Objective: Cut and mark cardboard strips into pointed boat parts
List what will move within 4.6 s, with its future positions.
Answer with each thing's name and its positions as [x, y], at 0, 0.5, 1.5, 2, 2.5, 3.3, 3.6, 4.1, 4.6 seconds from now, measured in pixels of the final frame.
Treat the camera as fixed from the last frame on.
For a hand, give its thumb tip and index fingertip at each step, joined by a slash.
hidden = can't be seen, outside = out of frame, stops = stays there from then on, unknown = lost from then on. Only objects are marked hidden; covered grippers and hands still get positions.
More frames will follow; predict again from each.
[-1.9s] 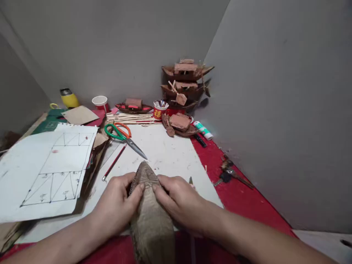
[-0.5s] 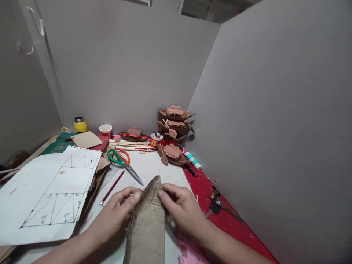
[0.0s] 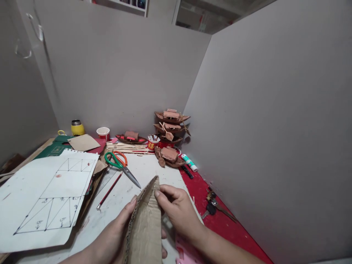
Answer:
cardboard boat hull: [145, 229] [125, 220] [150, 175] [127, 211] [137, 242] [139, 249] [141, 252] [137, 247] [140, 255]
left hand: [137, 195]/[163, 222] [117, 175]/[137, 188] [114, 182]/[108, 168] [106, 178]/[100, 161] [136, 199]/[138, 201] [141, 211]/[144, 211] [140, 211]/[143, 217] [137, 207]/[142, 204] [140, 209]/[139, 224]
right hand: [154, 190]/[155, 204] [160, 190]/[152, 191] [169, 185]/[162, 180] [161, 218]/[148, 220] [164, 218]/[153, 230] [148, 210]/[151, 218] [149, 212]/[153, 222] [149, 216]/[147, 215] [149, 215]/[152, 229]

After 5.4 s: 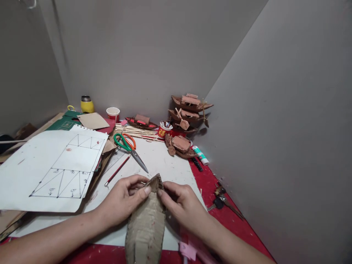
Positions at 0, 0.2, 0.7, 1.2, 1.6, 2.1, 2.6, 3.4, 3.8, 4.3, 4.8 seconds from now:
cardboard boat hull: [146, 226] [151, 218] [165, 220] [165, 219] [161, 227] [152, 235] [153, 234] [152, 240] [153, 240] [152, 237] [150, 237]
left hand: [152, 189]/[156, 185] [150, 184]/[154, 181] [173, 250]/[161, 179] [171, 248]/[170, 186] [159, 217]/[164, 194] [151, 204]/[159, 203] [150, 204]/[155, 210] [152, 204]/[150, 217] [155, 204]/[157, 208] [155, 202]/[155, 212] [152, 200]/[163, 199]
right hand: [159, 191]/[162, 203] [163, 183]/[159, 187] [174, 201]/[172, 193] [172, 210]/[171, 195] [165, 201]/[161, 202] [160, 202]/[158, 208] [158, 203]/[159, 212] [160, 205]/[157, 212] [161, 204]/[158, 204] [161, 204]/[157, 206] [161, 203]/[157, 201]

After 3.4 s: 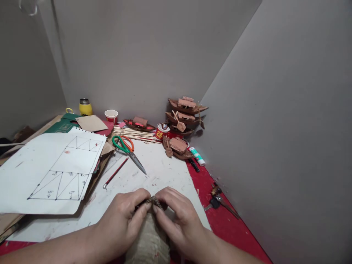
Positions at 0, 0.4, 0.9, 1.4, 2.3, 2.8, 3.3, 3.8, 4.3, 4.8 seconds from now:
cardboard boat hull: [150, 241] [151, 240] [150, 237] [148, 237] [144, 233] [142, 234] [143, 234] [139, 217] [139, 219] [146, 216]
left hand: [150, 204]/[148, 217] [153, 203]/[154, 208] [152, 202]/[152, 212] [149, 200]/[160, 199] [143, 189]/[149, 192] [143, 188]/[151, 192] [144, 187]/[149, 191] [127, 160]/[129, 161] [103, 185]/[104, 181] [92, 213]/[92, 199]
right hand: [157, 205]/[154, 211] [159, 204]/[156, 204] [158, 204]/[155, 206] [158, 203]/[154, 201] [150, 213]/[146, 198] [154, 209]/[159, 220] [153, 209]/[154, 219] [177, 197]/[163, 198] outside outside

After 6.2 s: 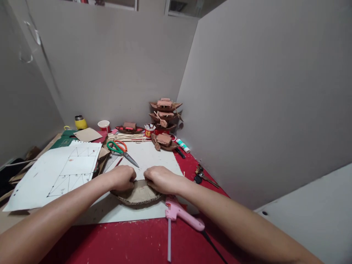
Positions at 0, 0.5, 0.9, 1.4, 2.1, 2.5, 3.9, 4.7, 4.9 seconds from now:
cardboard boat hull: [139, 193] [136, 188] [144, 170] [144, 173] [131, 180] [127, 182] [138, 180] [137, 164] [133, 175]
left hand: [132, 185]/[132, 187] [127, 181]/[125, 185] [137, 176]/[131, 186] [126, 163]/[133, 163] [118, 164]/[131, 160] [114, 164]/[129, 164] [117, 164]/[121, 164] [116, 160]/[119, 157] [102, 156]/[107, 158]
right hand: [151, 181]/[148, 182] [151, 175]/[146, 168] [152, 169]/[145, 165] [145, 169]/[142, 174] [133, 170]/[137, 175] [123, 172]/[129, 178] unknown

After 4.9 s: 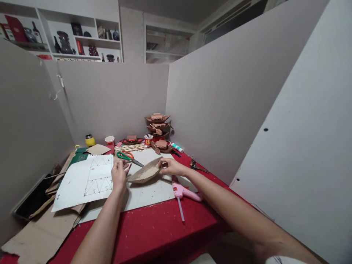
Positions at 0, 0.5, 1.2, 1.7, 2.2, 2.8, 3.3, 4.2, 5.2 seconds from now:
pink hot glue gun: [184, 191] [184, 191] [183, 189] [186, 162] [185, 163] [187, 167] stops
left hand: [123, 159]/[126, 161] [126, 161]/[125, 165] [126, 161]/[125, 165] [126, 165]/[125, 164] [128, 169]/[128, 169] [131, 166]/[131, 164] [162, 179]/[158, 166] [151, 169]/[152, 167] [163, 188]/[155, 176]
right hand: [160, 174]/[159, 168] [175, 166]/[172, 163] [186, 193]/[181, 189] [186, 164]/[184, 160] [187, 164]/[184, 160] [155, 193]/[153, 196] [162, 182]/[161, 189] [168, 175]/[172, 184] [163, 188]/[163, 196]

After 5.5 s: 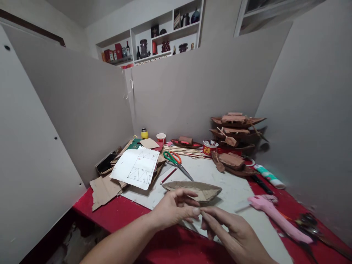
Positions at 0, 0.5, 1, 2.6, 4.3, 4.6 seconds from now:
white paper sheet with diagram: [136, 167] [136, 167] [136, 167] [136, 159] [126, 140] [126, 140]
green and red cardboard strip: hidden hidden hidden hidden [136, 157] [146, 163]
left hand: [203, 214]/[198, 197] [202, 209]/[206, 215] [201, 206]/[205, 210] [130, 173]/[137, 164] [131, 159]/[134, 159] [144, 158]/[145, 161]
right hand: [204, 215]/[200, 223] [206, 212]/[201, 215] [205, 210]/[198, 212] [195, 224]/[198, 238] unknown

